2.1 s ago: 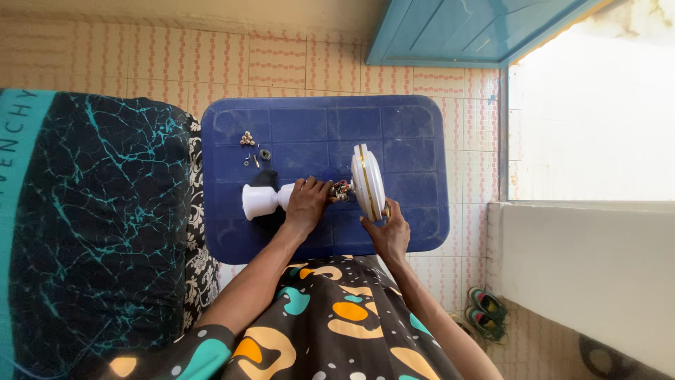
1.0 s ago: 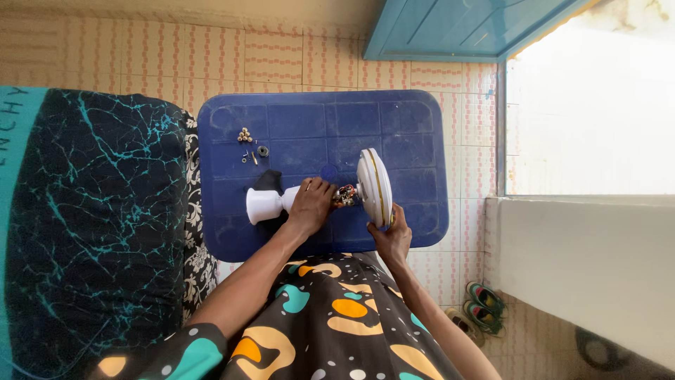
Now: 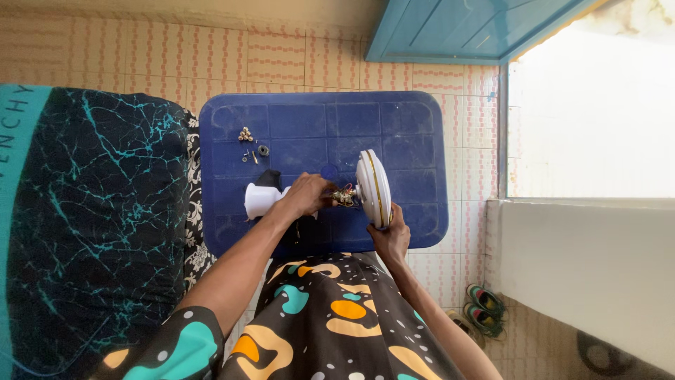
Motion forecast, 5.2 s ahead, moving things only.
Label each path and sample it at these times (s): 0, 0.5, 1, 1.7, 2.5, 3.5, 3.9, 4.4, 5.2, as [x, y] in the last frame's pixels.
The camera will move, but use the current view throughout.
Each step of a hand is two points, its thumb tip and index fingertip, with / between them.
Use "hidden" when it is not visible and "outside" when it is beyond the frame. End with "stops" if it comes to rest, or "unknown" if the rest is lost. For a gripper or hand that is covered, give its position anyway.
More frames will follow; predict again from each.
white ceiling fan motor with downrod and canopies: [342, 196] [344, 199] [345, 198] [348, 200] [351, 199] [341, 187] [343, 189] [354, 191] [361, 202]
yellow tester screwdriver: hidden hidden hidden hidden hidden hidden hidden [420, 174] [416, 188]
left hand: [336, 204]/[339, 189] [340, 202]/[340, 198] [343, 194]/[341, 194] [336, 203]/[338, 201] [346, 201]/[342, 198] [328, 197]/[326, 191] [322, 200]/[324, 196] [348, 200]/[338, 195] [360, 215]/[354, 211]
right hand: [370, 226]/[389, 202] [370, 229]/[390, 207] [368, 228]/[391, 215] [379, 224]/[395, 221] [380, 228]/[391, 227] [367, 176]/[389, 150] [374, 174]/[392, 149] [398, 177]/[402, 173] [403, 184]/[398, 185]

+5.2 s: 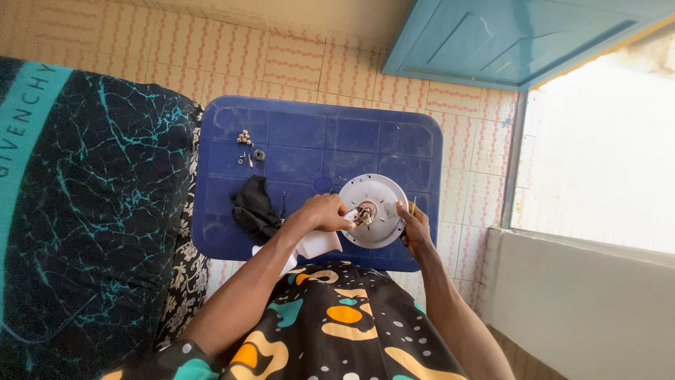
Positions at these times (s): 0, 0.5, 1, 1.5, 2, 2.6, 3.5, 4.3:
white ceiling fan motor with downrod and canopies: [354, 215] [361, 223] [358, 216] [355, 216] [357, 218] [351, 209] [369, 215] [373, 215]
yellow tester screwdriver: [412, 208] [419, 204] [405, 203] [411, 191] [412, 192] [359, 192] hidden hidden
left hand: [351, 229]/[346, 223] [371, 226]/[365, 218] [336, 171]/[342, 174] [288, 223]/[298, 227] [295, 229]/[301, 235] [312, 217]/[304, 205] [349, 216]/[337, 235] [353, 210]/[340, 232]
right hand: [400, 203]/[395, 202] [406, 202]/[407, 206] [390, 201]/[392, 206] [398, 192]/[399, 194] [397, 193]/[400, 195] [334, 226]/[338, 182] [361, 223]/[365, 198] [365, 218]/[369, 200]

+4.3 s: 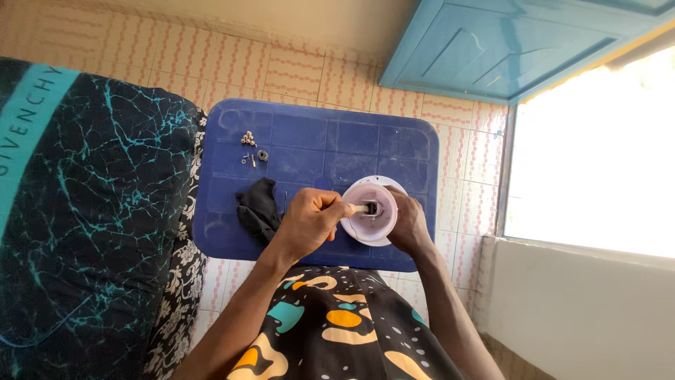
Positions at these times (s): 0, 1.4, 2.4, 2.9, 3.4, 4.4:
white ceiling fan motor with downrod and canopies: [372, 211] [369, 196] stops
black cloth: [258, 209] [258, 209] [272, 200] [302, 208] [312, 224] [333, 242]
yellow tester screwdriver: hidden [344, 203] [296, 193] [324, 193] [336, 212] [358, 218]
metal bolt: hidden [299, 190] [259, 185] [303, 201] hidden hidden
left hand: [354, 203]/[341, 225] [298, 197]/[306, 197] [252, 191]/[261, 189] [302, 202]/[308, 201] [310, 222]/[313, 219] [333, 250]/[328, 244]
right hand: [364, 216]/[368, 199] [325, 204]/[327, 205] [285, 198]/[287, 203] [313, 195]/[304, 197] [319, 215]/[317, 218] [337, 220]/[335, 230]

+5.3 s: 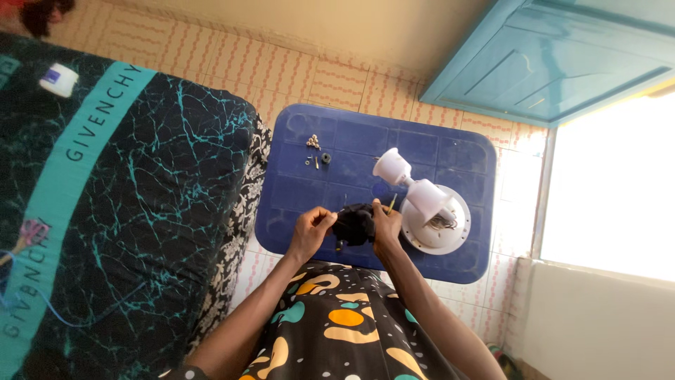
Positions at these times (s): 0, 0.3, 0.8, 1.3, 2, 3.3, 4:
black cloth: [354, 224] [355, 219] [366, 220] [377, 222] [362, 242] [440, 217] [450, 216]
yellow tester screwdriver: [391, 205] [388, 201] [362, 186] [330, 194] [332, 191] [326, 206] [326, 206]
left hand: [335, 215]/[332, 224] [317, 219]/[317, 223] [314, 218]/[314, 214] [315, 217]/[312, 214] [350, 200]/[350, 199] [415, 180]/[418, 185] [403, 180]/[402, 181]
right hand: [375, 200]/[370, 211] [374, 200]/[373, 209] [363, 196]/[368, 189] [327, 201]/[332, 194] [372, 227]/[371, 220] [437, 212]/[440, 202] [457, 204]/[463, 204]

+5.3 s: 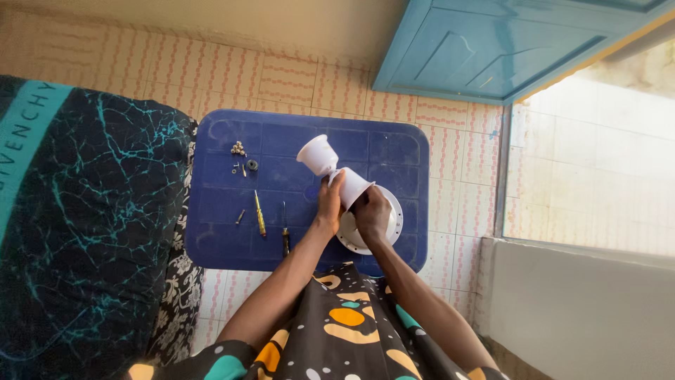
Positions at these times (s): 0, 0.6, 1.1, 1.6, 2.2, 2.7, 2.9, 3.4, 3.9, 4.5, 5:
white ceiling fan motor with downrod and canopies: [354, 193] [360, 201] [368, 209] [367, 212] [385, 225] [395, 229] [401, 227] [391, 221] [388, 207] [357, 204] [349, 208]
black cloth: [359, 203] [406, 223] [397, 223] [393, 239] [386, 255] [391, 257] [391, 261] [402, 255] [393, 247] [397, 238] [381, 231]
left hand: [340, 174]/[339, 171] [356, 184]/[345, 169] [342, 192]/[354, 170] [340, 183]/[351, 168] [389, 219]/[387, 191] [408, 218]/[410, 177] [415, 235]/[424, 201] [407, 244]/[403, 192] [406, 212]/[393, 187] [344, 173]/[347, 176] [317, 176]/[338, 183]
right hand: [359, 192]/[362, 191] [417, 204]/[417, 206] [398, 215]/[395, 196] [401, 210]/[391, 215] [402, 216]/[390, 212] [398, 220]/[388, 223] [395, 219]/[396, 209] [410, 221]/[404, 217] [398, 221]/[395, 217] [419, 222]/[407, 217] [395, 211]/[406, 220]

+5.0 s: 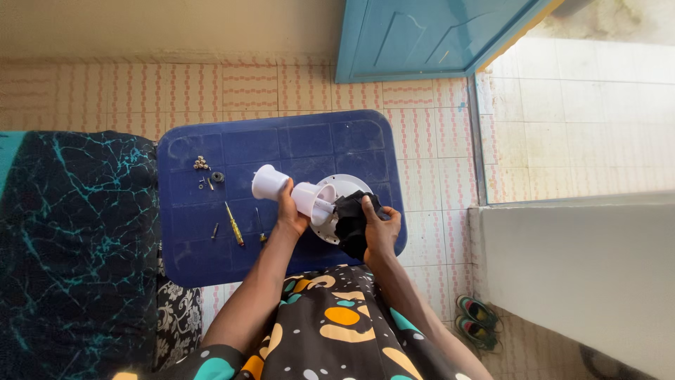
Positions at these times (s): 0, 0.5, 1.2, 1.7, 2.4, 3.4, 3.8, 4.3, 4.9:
black cloth: [353, 222] [319, 223] [319, 235] [345, 220] [324, 219] [333, 211] [325, 213] [331, 202] [328, 217]
left hand: [287, 179]/[309, 182] [287, 181]/[309, 185] [299, 181]/[310, 185] [299, 178]/[317, 183] [303, 180]/[306, 187] [310, 183]/[307, 185] [311, 184]/[307, 182] [314, 180]/[306, 172] [318, 174]/[312, 173]
right hand: [365, 200]/[379, 206] [311, 242]/[330, 204] [314, 238]/[316, 222] [359, 230]/[361, 208] [334, 233]/[330, 202] [316, 235]/[325, 201] [328, 217]/[322, 204] [328, 195]/[325, 191] [339, 230]/[325, 219]

